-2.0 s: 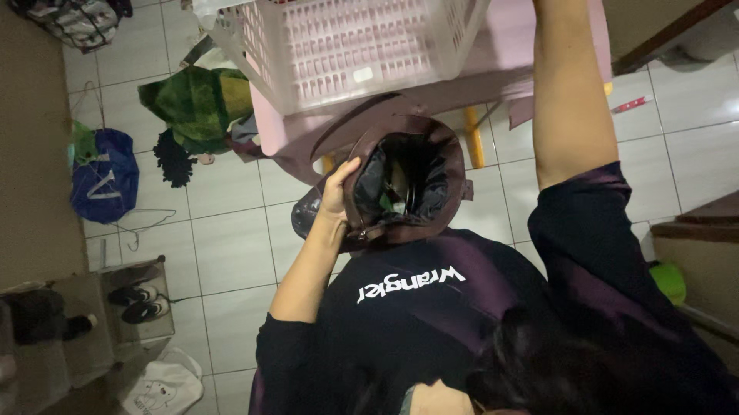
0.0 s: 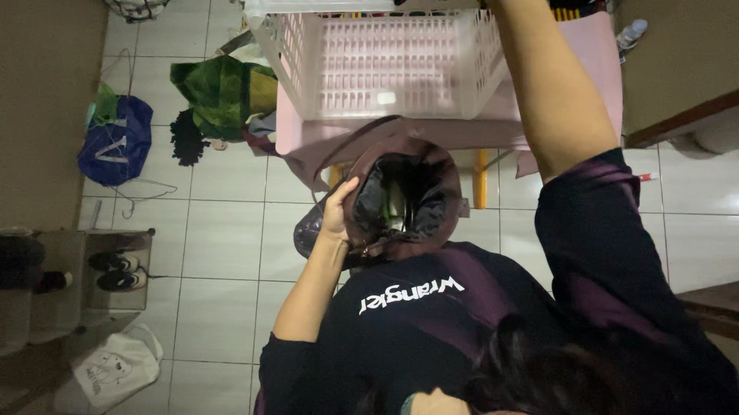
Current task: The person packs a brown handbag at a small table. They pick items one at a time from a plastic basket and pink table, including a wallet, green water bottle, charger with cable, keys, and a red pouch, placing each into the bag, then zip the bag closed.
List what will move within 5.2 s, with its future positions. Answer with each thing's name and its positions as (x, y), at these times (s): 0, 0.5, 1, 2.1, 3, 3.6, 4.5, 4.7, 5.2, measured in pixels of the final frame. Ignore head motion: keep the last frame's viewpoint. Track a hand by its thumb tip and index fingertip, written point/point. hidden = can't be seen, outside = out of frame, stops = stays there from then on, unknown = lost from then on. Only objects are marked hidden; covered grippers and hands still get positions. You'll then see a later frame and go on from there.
brown handbag: (390, 202) (394, 200) (399, 201) (406, 198) (401, 205) (412, 208) (408, 208) (397, 203) (338, 206)
green water bottle: hidden hidden hidden hidden hidden hidden (397, 227) (395, 201) (378, 72)
left hand: (354, 181)/(373, 175) (357, 181)/(373, 174) (363, 179)/(380, 172) (404, 195)/(423, 193) (389, 190)/(404, 185) (397, 194)/(414, 194) (363, 183)/(376, 186) (338, 180)/(354, 179) (322, 198)/(337, 192)

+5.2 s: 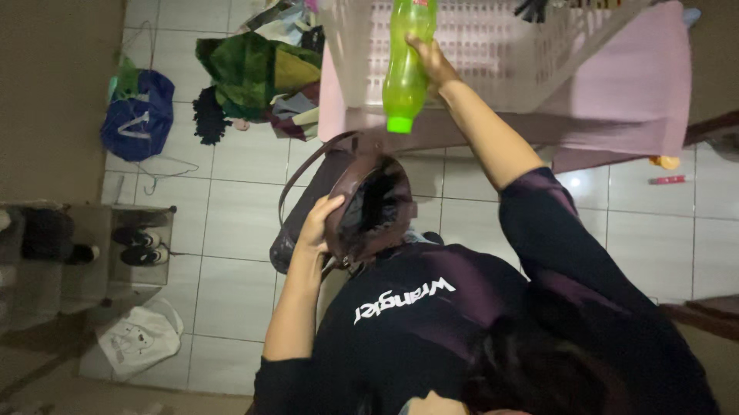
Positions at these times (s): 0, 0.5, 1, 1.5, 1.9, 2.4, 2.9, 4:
brown handbag: (358, 207) (377, 211) (393, 200) (429, 208) (444, 211) (438, 202) (413, 196) (407, 186)
green water bottle: (408, 63) (402, 53) (348, 60) stops
small cream wallet: hidden hidden hidden hidden hidden (437, 196) (450, 185) (420, 171)
left hand: (341, 199)/(357, 192) (352, 209)/(370, 205) (368, 191)/(386, 185) (403, 204)/(422, 202) (412, 207)/(429, 207) (387, 179)/(404, 168) (364, 171)/(382, 158) (373, 171)/(394, 164)
right hand: (409, 38)/(408, 39) (404, 28)/(412, 29) (435, 138)/(430, 151) (411, 209)/(415, 204) (430, 216)/(435, 209) (446, 197)/(454, 187) (472, 173)/(451, 160) (418, 197)/(414, 177)

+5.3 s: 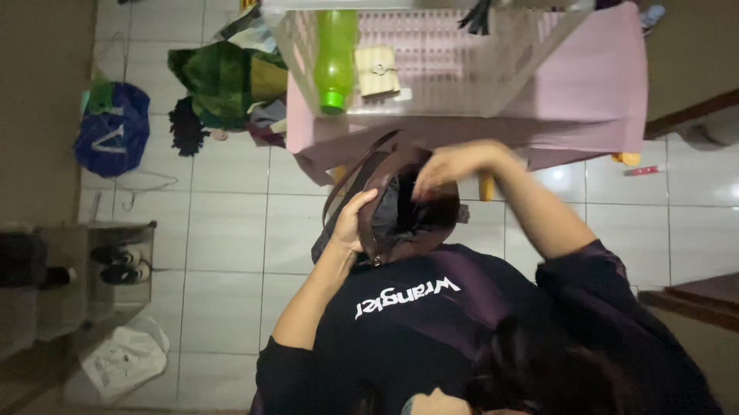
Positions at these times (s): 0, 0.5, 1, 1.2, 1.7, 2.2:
brown handbag: (395, 205) (440, 212) (440, 210) (436, 213) (437, 207) (402, 198)
left hand: (374, 192)/(390, 191) (414, 196)/(432, 199) (424, 199)/(440, 201) (425, 202)/(440, 202) (401, 190)/(418, 194) (365, 172)/(381, 164)
right hand: (431, 182)/(425, 187) (407, 222)/(407, 213) (408, 233)/(407, 224) (408, 233)/(408, 224) (414, 225)/(414, 215) (455, 146)/(444, 144)

